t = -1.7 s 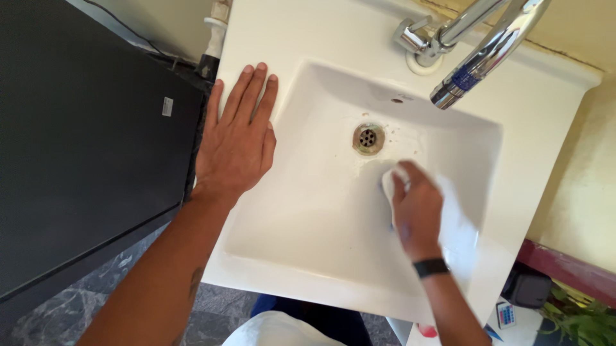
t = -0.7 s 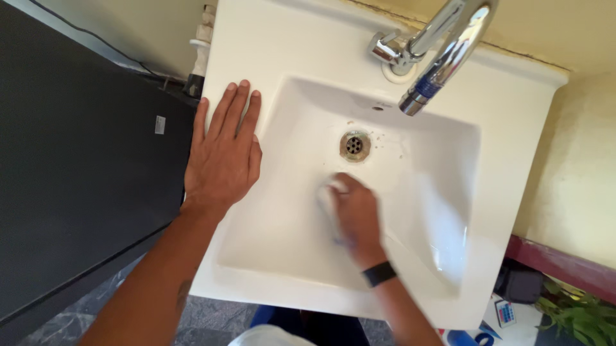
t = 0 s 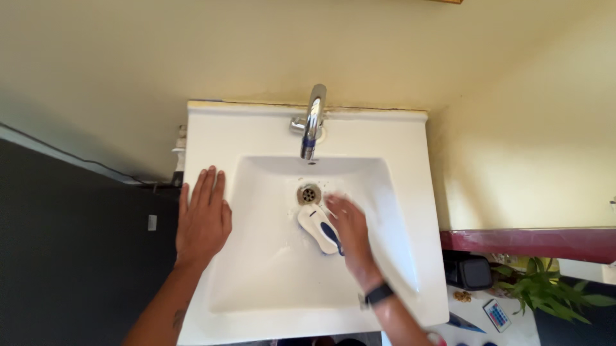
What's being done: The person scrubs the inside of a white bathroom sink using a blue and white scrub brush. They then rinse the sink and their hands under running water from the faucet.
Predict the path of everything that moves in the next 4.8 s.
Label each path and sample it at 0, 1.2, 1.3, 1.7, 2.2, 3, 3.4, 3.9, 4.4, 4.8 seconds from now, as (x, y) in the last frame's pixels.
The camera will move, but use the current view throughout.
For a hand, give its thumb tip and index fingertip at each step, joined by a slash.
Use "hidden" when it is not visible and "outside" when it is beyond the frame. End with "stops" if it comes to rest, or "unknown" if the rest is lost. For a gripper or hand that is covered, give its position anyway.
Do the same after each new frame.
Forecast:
chrome faucet handle: (297, 125) (314, 131) (313, 130) (308, 125) stops
left hand: (224, 202)/(220, 174) (311, 129)/(308, 127) (310, 125)/(307, 125) (305, 128)/(309, 135) (316, 155)/(319, 173) (273, 195)/(284, 183) (255, 223)/(262, 214) (246, 209)/(251, 202) (246, 211)/(247, 207) (246, 211)/(247, 208)
right hand: (335, 200)/(327, 194) (318, 158)/(314, 163) (315, 157)/(313, 162) (320, 167)/(323, 172) (312, 164)/(318, 175) (305, 173)/(299, 178) (330, 201)/(316, 206) (303, 155)/(311, 171) (374, 227)/(373, 233) (323, 168)/(313, 177)

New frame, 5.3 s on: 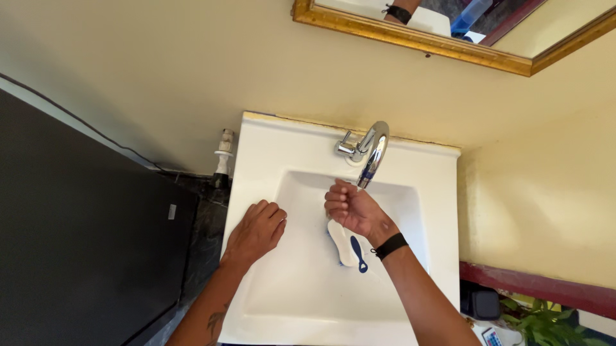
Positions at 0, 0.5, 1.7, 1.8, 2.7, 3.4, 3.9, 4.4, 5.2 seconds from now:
blue and white scrub brush: (346, 244) (346, 244) (356, 264) (347, 260) (315, 234) (351, 252) stops
left hand: (283, 222)/(281, 220) (282, 222)/(282, 219) (285, 221)/(283, 219) (284, 222)/(282, 220) (285, 222)/(283, 219) (285, 222)/(288, 212) (314, 187)/(313, 157) (284, 179)/(280, 158) (339, 188)/(337, 155)
right hand: (336, 180)/(347, 194) (396, 267)/(386, 273) (361, 261)/(364, 255) (351, 249)/(356, 242) (321, 228)/(328, 221) (351, 192)/(356, 193) (335, 187)/(322, 175) (351, 208)/(346, 204) (368, 186)/(355, 175)

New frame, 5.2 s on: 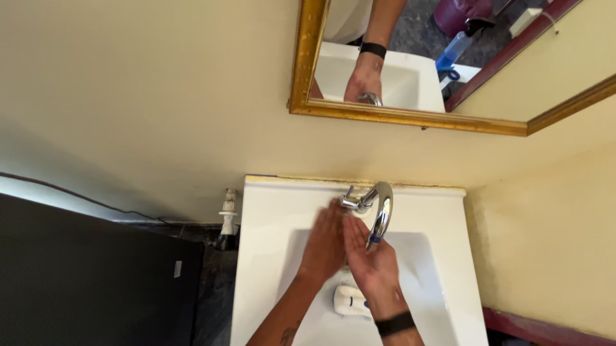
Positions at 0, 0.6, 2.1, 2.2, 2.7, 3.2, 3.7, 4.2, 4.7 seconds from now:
left hand: (343, 238)/(338, 206) (296, 232)/(282, 207) (351, 281)/(358, 251) (330, 295)/(351, 270) (275, 344)/(255, 312) (302, 275)/(322, 247) outside outside/(344, 344) outside
right hand: (371, 233)/(357, 223) (423, 248)/(429, 235) (374, 270)/(368, 241) (401, 285)/(393, 257) (449, 338)/(462, 331) (405, 256)/(399, 229) (429, 335)/(434, 313) outside outside/(338, 340)

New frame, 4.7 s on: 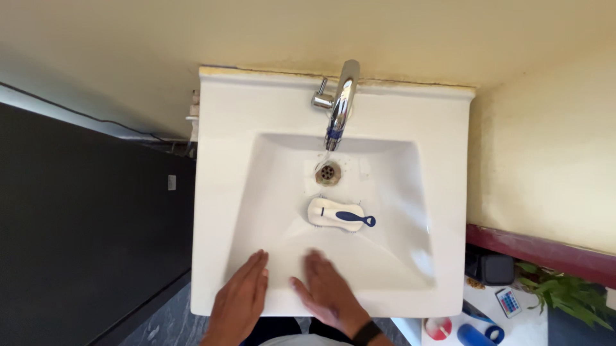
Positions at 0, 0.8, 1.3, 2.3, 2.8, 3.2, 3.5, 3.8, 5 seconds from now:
left hand: (263, 273)/(263, 255) (279, 253)/(282, 240) (337, 154)/(349, 157) (340, 164)/(345, 167) (338, 167)/(346, 170) (320, 174)/(329, 179) (290, 182)/(300, 177) (281, 189)/(291, 183) (306, 170)/(326, 169)
right hand: (301, 279)/(313, 255) (317, 140)/(325, 157) (354, 148)/(347, 149) (346, 156)/(338, 158) (333, 137)/(342, 162) (350, 150)/(351, 153) (346, 140)/(345, 145) (315, 185)/(305, 186) (345, 156)/(332, 151)

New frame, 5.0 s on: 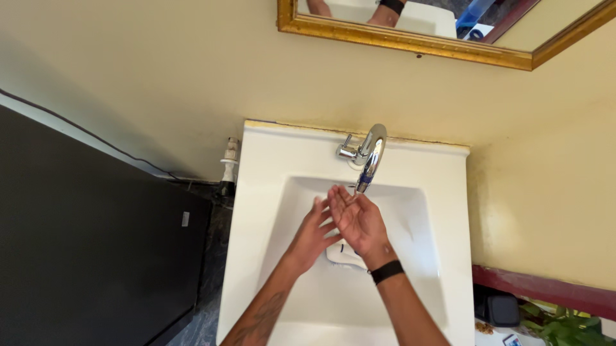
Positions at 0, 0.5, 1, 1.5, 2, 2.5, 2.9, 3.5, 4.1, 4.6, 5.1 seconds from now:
left hand: (320, 205)/(336, 205) (352, 202)/(354, 204) (335, 203)/(330, 193) (345, 186)/(353, 202) (348, 205)/(359, 208) (328, 205)/(355, 207) (326, 201)/(357, 197) (347, 223)/(363, 227) (338, 190)/(352, 199) (356, 216)/(356, 202) (346, 200)/(353, 210)
right hand: (353, 193)/(343, 189) (354, 199)/(338, 194) (346, 199)/(331, 198) (354, 200)/(344, 198) (357, 204)/(345, 205) (328, 261)/(335, 229) (329, 265)/(344, 233) (327, 262)/(348, 205) (343, 215)/(342, 190) (339, 217)/(345, 184) (338, 219)/(342, 188)

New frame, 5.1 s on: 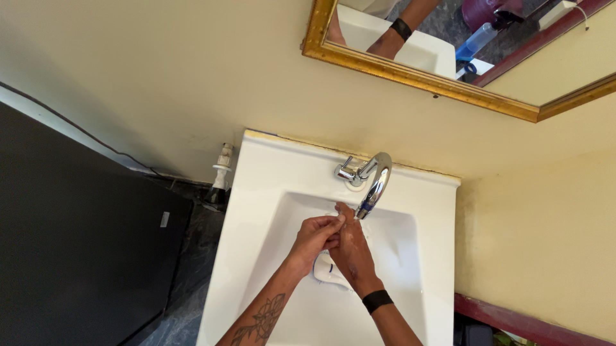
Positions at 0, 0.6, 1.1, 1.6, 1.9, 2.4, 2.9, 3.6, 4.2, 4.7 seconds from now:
blue and white scrub brush: (331, 271) (331, 271) (331, 271) (331, 271) (331, 271) (331, 271) (331, 271) (331, 271) (331, 271) (351, 275)
left hand: (342, 218)/(348, 227) (348, 216)/(352, 223) (340, 203)/(349, 218) (355, 235)/(351, 219) (359, 238)/(349, 219) (337, 213)/(341, 216) (337, 217)/(345, 214) (337, 233)/(334, 234) (321, 242)/(321, 244) (278, 250)/(286, 240)
right hand: (332, 235)/(339, 205) (336, 244)/(334, 213) (329, 243)/(332, 214) (331, 242)/(332, 208) (332, 242)/(332, 207) (325, 244)/(321, 213) (355, 251)/(346, 236) (337, 200)/(343, 222) (366, 249)/(365, 239) (332, 281)/(342, 258)

